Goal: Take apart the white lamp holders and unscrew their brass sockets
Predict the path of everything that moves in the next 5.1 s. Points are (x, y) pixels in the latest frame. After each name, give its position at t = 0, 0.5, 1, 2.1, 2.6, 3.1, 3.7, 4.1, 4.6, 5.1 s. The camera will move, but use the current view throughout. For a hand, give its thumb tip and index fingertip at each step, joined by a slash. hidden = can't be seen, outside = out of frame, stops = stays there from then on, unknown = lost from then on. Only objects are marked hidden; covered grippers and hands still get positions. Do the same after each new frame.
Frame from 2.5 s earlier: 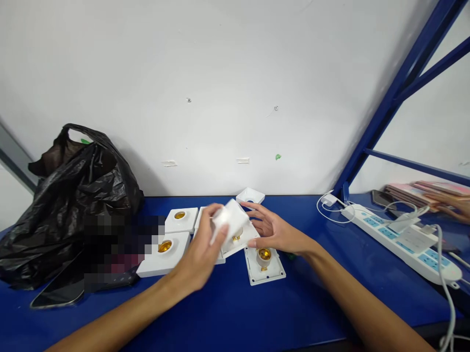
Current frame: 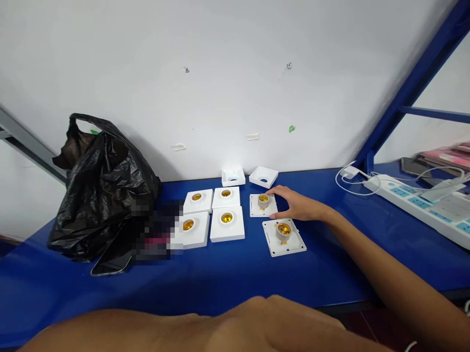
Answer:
white lamp holder cover: (227, 224) (229, 227) (231, 230) (252, 206) (253, 206) (273, 226) (254, 214) (253, 216) (251, 209) (246, 205)
white base plate with brass socket: (227, 219) (228, 222) (229, 224) (244, 207) (245, 205) (273, 223) (250, 213) (248, 216) (246, 210) (240, 206)
green-handled screwdriver: (310, 229) (310, 229) (310, 229) (310, 229) (310, 229) (310, 229) (310, 229) (307, 217) (303, 203) (278, 195)
right hand: (270, 218)/(262, 197) (270, 218)/(262, 198) (270, 218)/(261, 198) (269, 194)/(263, 184) (261, 221)/(251, 183) (265, 203)/(255, 191) (260, 205)/(253, 192) (272, 186)/(268, 186) (295, 207)/(307, 206) (281, 201)/(278, 200)

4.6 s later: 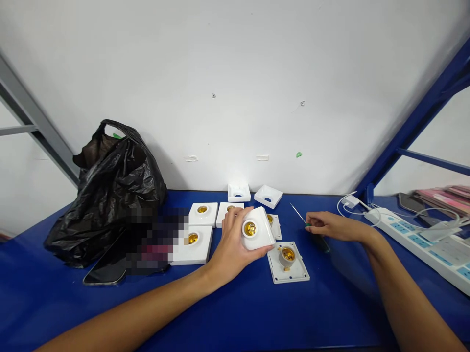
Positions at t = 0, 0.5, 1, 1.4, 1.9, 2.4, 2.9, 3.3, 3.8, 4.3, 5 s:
white base plate with brass socket: (250, 229) (245, 224) (243, 225) (244, 226) (246, 228) (247, 230) (255, 237) (251, 235) (252, 236) (252, 237) (249, 267)
green-handled screwdriver: (311, 230) (291, 220) (294, 222) (295, 219) (298, 221) (298, 220) (305, 226) (308, 229) hidden hidden (306, 235)
left hand: (270, 247)/(256, 210) (265, 238)/(251, 206) (265, 240)/(251, 207) (266, 242)/(252, 207) (267, 246)/(254, 208) (270, 249)/(256, 211) (270, 259)/(264, 217) (272, 254)/(259, 213) (275, 260)/(262, 216) (274, 258)/(261, 217) (260, 247)/(247, 202)
right hand: (301, 232)/(312, 231) (289, 225)/(284, 223) (293, 224)/(285, 225) (294, 222)/(286, 223) (296, 225)/(286, 223) (294, 227)/(287, 221) (301, 231)/(294, 224) (298, 228)/(306, 228) (282, 254)/(267, 208) (279, 261)/(262, 222) (258, 258)/(255, 244)

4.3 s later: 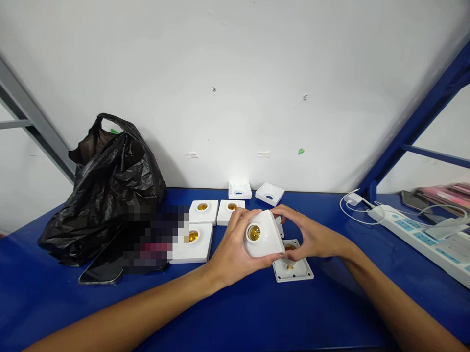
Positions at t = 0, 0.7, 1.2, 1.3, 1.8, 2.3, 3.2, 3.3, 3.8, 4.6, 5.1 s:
white lamp holder cover: (262, 234) (257, 223) (289, 189) (289, 184) (267, 189) stops
white base plate with brass socket: (254, 234) (252, 264) (252, 264) (252, 264) (235, 261) (250, 261) stops
white lamp holder cover: (230, 210) (230, 210) (230, 210) (230, 210) (230, 210) (230, 210) (238, 215) (241, 212) (267, 225) (249, 222) (240, 220)
white base plate with brass socket: (231, 206) (231, 206) (231, 206) (231, 206) (231, 206) (232, 208) (234, 210) (237, 209) (260, 225) (239, 228) (233, 225)
left hand: (277, 255)/(263, 214) (263, 244)/(248, 198) (268, 260)/(265, 223) (267, 279)/(267, 249) (261, 291)/(261, 270) (249, 238)/(247, 220) (240, 229)/(240, 205) (244, 230)/(248, 202) (259, 240)/(275, 211) (256, 240)/(244, 197) (255, 235)/(235, 196)
right hand: (282, 258)/(264, 219) (260, 256)/(258, 241) (282, 207)/(283, 211) (285, 200)/(286, 204) (272, 196)/(266, 194) (282, 207)/(276, 208) (277, 211)/(271, 215) (276, 211)/(270, 211) (269, 220)/(264, 208) (277, 210)/(278, 217) (309, 236)/(312, 234)

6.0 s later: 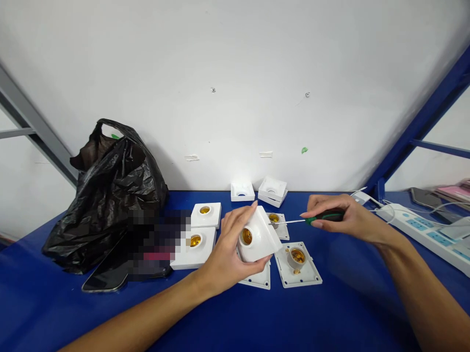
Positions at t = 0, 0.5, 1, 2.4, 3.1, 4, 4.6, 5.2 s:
white lamp holder cover: (258, 235) (263, 241) (261, 237) (269, 248) (235, 178) (246, 186) stops
white base plate with brass socket: (247, 237) (254, 241) (251, 235) (255, 250) (272, 236) (247, 213) (256, 223) (254, 222)
green-handled screwdriver: (312, 219) (317, 224) (324, 207) hidden hidden (321, 260) stops
left hand: (266, 255)/(259, 204) (271, 267)/(269, 209) (270, 258)/(263, 205) (279, 282)/(271, 220) (227, 166)/(237, 172) (246, 234)/(247, 203) (257, 236)/(254, 212) (253, 220)/(252, 216)
right hand: (309, 226)/(300, 221) (314, 234)/(303, 226) (319, 213)/(311, 211) (287, 284)/(263, 224) (278, 264)/(271, 220) (277, 222)/(274, 190) (280, 228)/(271, 217) (280, 221)/(274, 216)

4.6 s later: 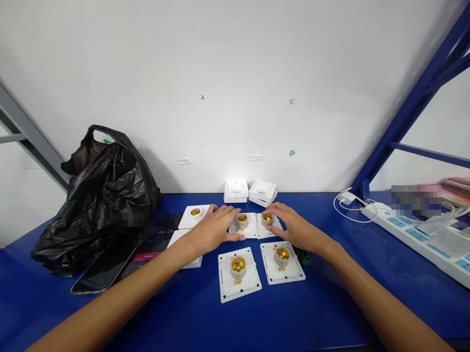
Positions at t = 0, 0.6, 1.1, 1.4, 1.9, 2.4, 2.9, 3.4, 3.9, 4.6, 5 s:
white lamp holder with brass socket: (185, 248) (185, 248) (185, 248) (185, 248) (204, 245) (255, 227) (246, 223) (243, 224) (247, 220) (236, 221) (240, 233)
left hand: (246, 236)/(244, 213) (242, 221)/(242, 217) (226, 250)/(222, 227) (189, 276)/(213, 235) (219, 259)/(228, 223) (267, 251)/(273, 206) (252, 245)/(247, 204) (252, 246)/(245, 207) (241, 232)/(241, 217) (239, 236)/(247, 232) (255, 261)/(248, 215)
right hand: (267, 228)/(259, 218) (267, 221)/(262, 216) (267, 221)/(261, 215) (266, 221)/(260, 216) (266, 221)/(260, 217) (261, 222)/(256, 201) (259, 217)/(254, 205) (259, 216)/(253, 203) (265, 205)/(253, 205) (254, 231)/(248, 212) (265, 229)/(249, 213)

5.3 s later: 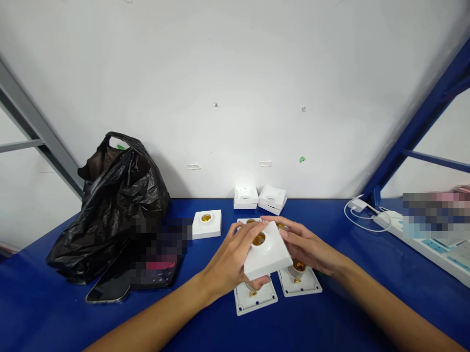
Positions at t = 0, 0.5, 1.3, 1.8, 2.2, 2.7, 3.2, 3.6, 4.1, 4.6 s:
white lamp holder with brass socket: (265, 249) (263, 239) (265, 243) (265, 243) (257, 235) (253, 229) (257, 234) (257, 238) (259, 239) (257, 233)
green-handled screwdriver: (321, 269) (321, 269) (321, 269) (321, 269) (317, 257) (296, 215) (298, 214) (297, 219) (296, 219) (315, 242)
left hand: (267, 280)/(268, 223) (263, 261)/(266, 221) (273, 268)/(268, 222) (270, 264)/(266, 223) (266, 253)/(257, 217) (262, 242)/(249, 211) (266, 253)/(257, 215) (264, 256)/(263, 220) (265, 257)/(268, 223) (264, 249)/(259, 221)
right hand: (279, 233)/(261, 220) (279, 247)/(265, 208) (280, 235)/(266, 212) (285, 226)/(282, 221) (305, 247)/(313, 244) (294, 220)/(281, 214) (299, 220)/(279, 219) (298, 224)/(277, 226) (305, 223)/(276, 227) (309, 240)/(304, 228)

